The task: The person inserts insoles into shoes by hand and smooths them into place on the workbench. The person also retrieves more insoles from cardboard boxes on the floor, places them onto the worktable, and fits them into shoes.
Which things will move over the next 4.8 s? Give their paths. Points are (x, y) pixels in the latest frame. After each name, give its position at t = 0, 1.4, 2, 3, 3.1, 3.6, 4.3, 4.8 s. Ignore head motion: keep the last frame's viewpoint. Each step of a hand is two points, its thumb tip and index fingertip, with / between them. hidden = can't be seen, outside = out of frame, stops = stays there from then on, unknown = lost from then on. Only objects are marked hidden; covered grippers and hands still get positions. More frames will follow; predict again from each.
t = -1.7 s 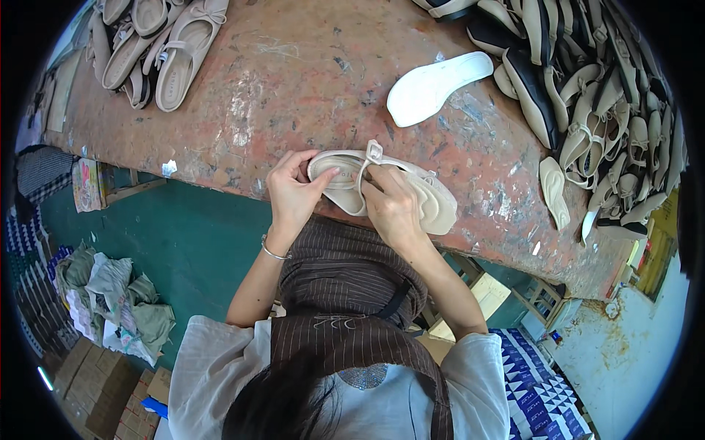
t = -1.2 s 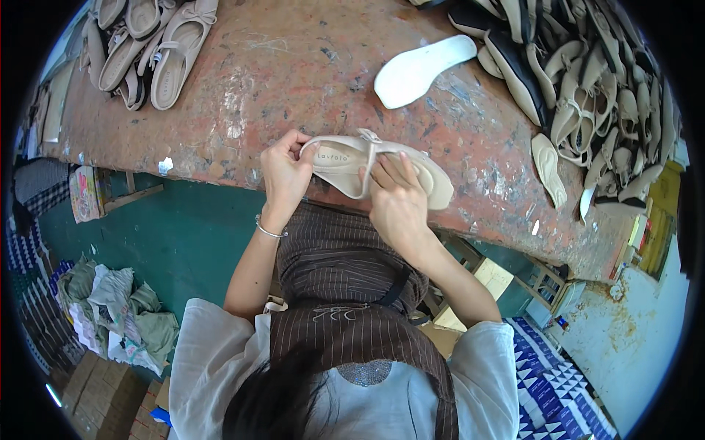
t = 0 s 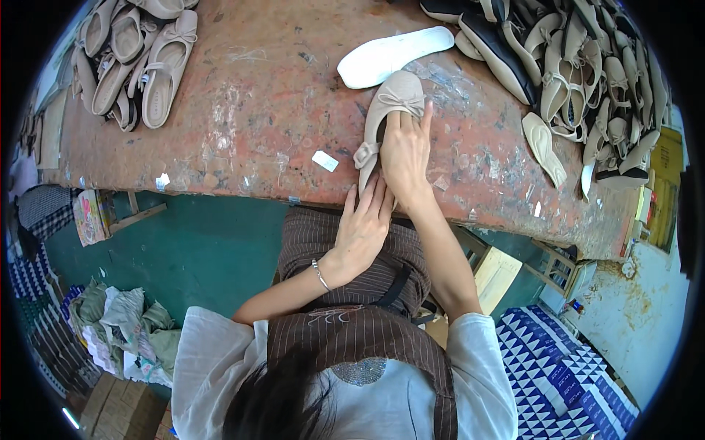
beige strap shoe with bow: (443, 9) (443, 9) (372, 103) (338, 162) (338, 162) (338, 166) (388, 143) (386, 137)
beige insole with white underside: (393, 55) (396, 64) (501, 190) (353, 165) (352, 165) (353, 168) (388, 186) (390, 145)
left hand: (384, 218)/(386, 190) outside (329, 138)/(343, 124) (302, 167)/(279, 148) (302, 166)/(280, 148) (288, 152)/(284, 147) (388, 239)/(387, 207) (382, 227)/(381, 199)
right hand: (393, 137)/(395, 117) (392, 70)/(425, 64) (504, 180)/(501, 164) (330, 174)/(325, 168) (330, 175)/(325, 168) (340, 191)/(316, 175) (384, 204)/(383, 184) (382, 169)/(388, 135)

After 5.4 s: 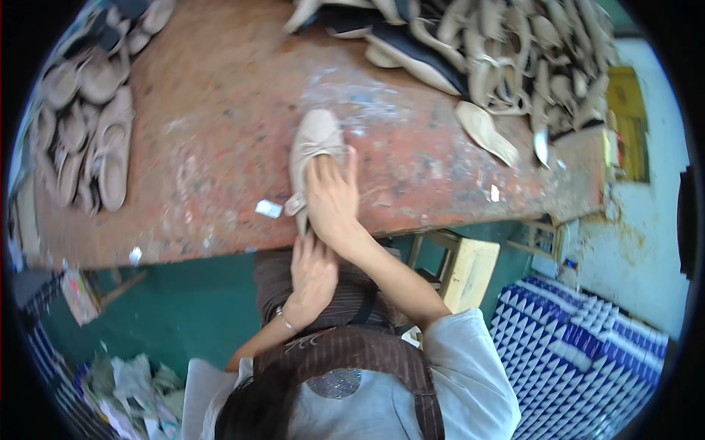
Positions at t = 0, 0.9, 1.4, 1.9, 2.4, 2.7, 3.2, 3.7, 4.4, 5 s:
beige strap shoe with bow: hidden outside (341, 153) (313, 200) (313, 194) (309, 203) (309, 196) (311, 199) (313, 202) (311, 193)
beige insole with white underside: (486, 133) (486, 140) (464, 202) (387, 218) (368, 205) (375, 204) (321, 200) (320, 202) (320, 203) (322, 196)
left hand: (334, 251)/(330, 231) outside/(377, 0) (295, 198)/(317, 184) (265, 203)/(261, 183) (277, 181)/(271, 179) (267, 225)/(243, 202) (275, 210)/(248, 191) (273, 201)/(251, 191) (272, 198)/(255, 190) (253, 188)/(249, 192)
right hand: (313, 182)/(313, 161) (507, 150)/(501, 143) (492, 176)/(463, 162) (370, 224)/(363, 201) (343, 211)/(332, 199) (354, 210)/(344, 200) (301, 205)/(289, 201) (293, 207)/(284, 201) (298, 207)/(282, 196) (321, 213)/(313, 199)

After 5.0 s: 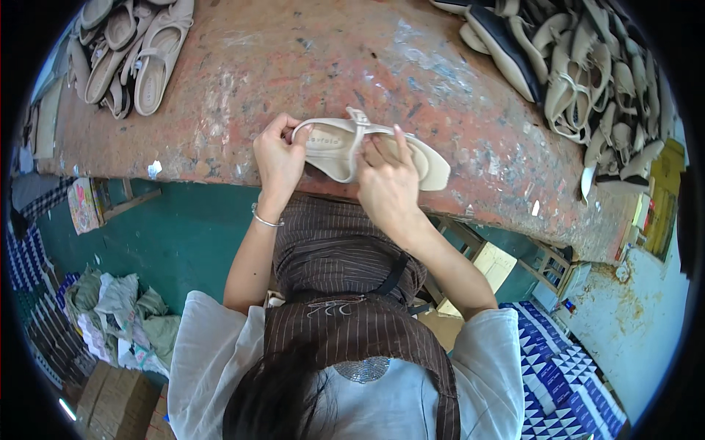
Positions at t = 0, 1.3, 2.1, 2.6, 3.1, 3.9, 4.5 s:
beige strap shoe with bow: (359, 151) (394, 133) (289, 63) (198, 6) stops
beige strap shoe with bow: (560, 79) (560, 79) (560, 79) (560, 79) (443, 148) (352, 152) (351, 155)
beige insole with white underside: (587, 180) (587, 180) (587, 180) (575, 189) (515, 230) (371, 160) (364, 159)
left hand: (305, 128)/(299, 132) (381, 221)/(385, 192) (302, 119)/(300, 116) (540, 100)/(542, 64) (399, 115)/(426, 95) (317, 155)/(288, 130) (304, 138)/(296, 140)
right hand: (371, 173)/(366, 157) (392, 151)/(398, 129) (540, 154)/(541, 146) (565, 181)/(569, 183) (528, 223)/(514, 199) (347, 164)/(341, 153) (344, 177)/(324, 156)

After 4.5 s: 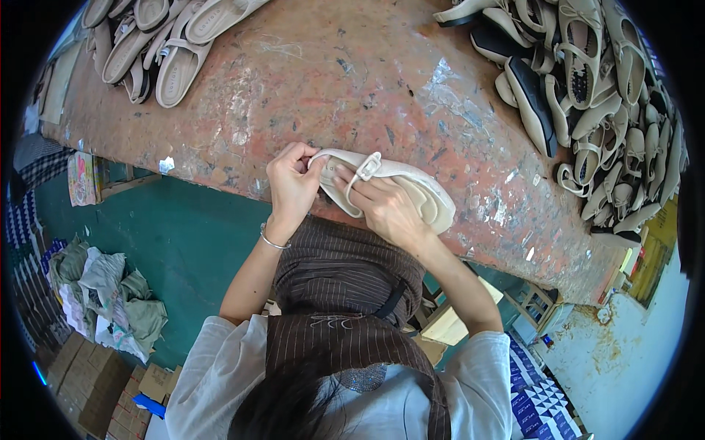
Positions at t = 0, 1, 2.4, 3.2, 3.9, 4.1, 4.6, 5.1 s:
beige strap shoe with bow: (372, 185) (414, 163) (415, 158) hidden hidden hidden hidden hidden
beige insole with white underside: (386, 192) (411, 211) hidden hidden hidden hidden hidden hidden
bunch of beige shoes: (523, 12) (523, 12) (523, 12) (523, 12) (522, 29) (538, 34) (477, 10) outside
left hand: (327, 158)/(319, 159) (390, 251)/(401, 217) (402, 222)/(406, 199) outside (530, 126)/(494, 46) (538, 95)/(478, 41) outside outside
right hand: (361, 204)/(345, 181) (397, 221)/(402, 200) (413, 166)/(411, 161) (593, 169)/(587, 156) (612, 71)/(590, 59) (611, 69)/(592, 65) (544, 16)/(557, 31) outside

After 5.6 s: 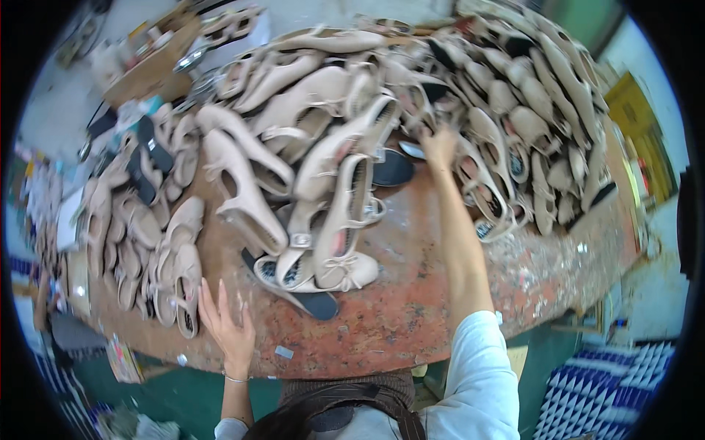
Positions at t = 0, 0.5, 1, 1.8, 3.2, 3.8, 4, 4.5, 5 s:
beige strap shoe with bow: (412, 101) (411, 78) hidden hidden hidden hidden hidden hidden hidden
beige strap shoe with bow: hidden (194, 278) (173, 198) hidden hidden hidden hidden hidden hidden
bunch of beige and white insoles: hidden hidden hidden outside outside (338, 426) (343, 428) (346, 428) outside
left hand: (237, 305)/(213, 279) (211, 310)/(174, 292) (190, 245)/(149, 223) (327, 220)/(293, 170) outside outside outside outside (403, 430)/(410, 433)
right hand: (424, 131)/(437, 126) (429, 88)/(433, 98) (383, 223)/(377, 205) (355, 432)/(366, 439) outside outside/(333, 436) outside/(339, 438) outside outside

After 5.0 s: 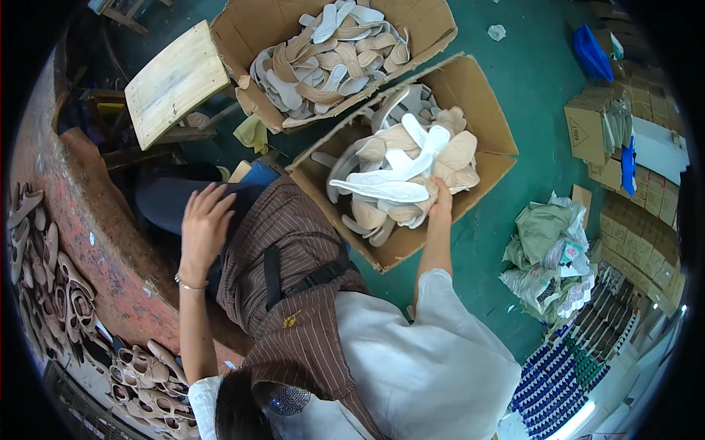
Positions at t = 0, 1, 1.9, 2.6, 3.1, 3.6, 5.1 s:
bunch of beige and white insoles: (399, 174) (403, 41) (79, 279) (84, 287) stops
beige insole with white underside: (380, 189) (428, 159) (104, 321) (121, 332) (121, 332) (119, 335) (146, 287)
left hand: (226, 215)/(229, 197) (183, 285)/(172, 277) (291, 336)/(285, 337) (338, 278)/(337, 264) (289, 289)/(292, 282) (260, 342)/(263, 334) (154, 321)/(154, 311)
right hand: (430, 176)/(429, 174) (561, 87)/(554, 40) (79, 258)/(84, 253) (230, 160)/(236, 154) (252, 163)/(252, 156) (122, 330)/(117, 331) (79, 280)/(79, 289)

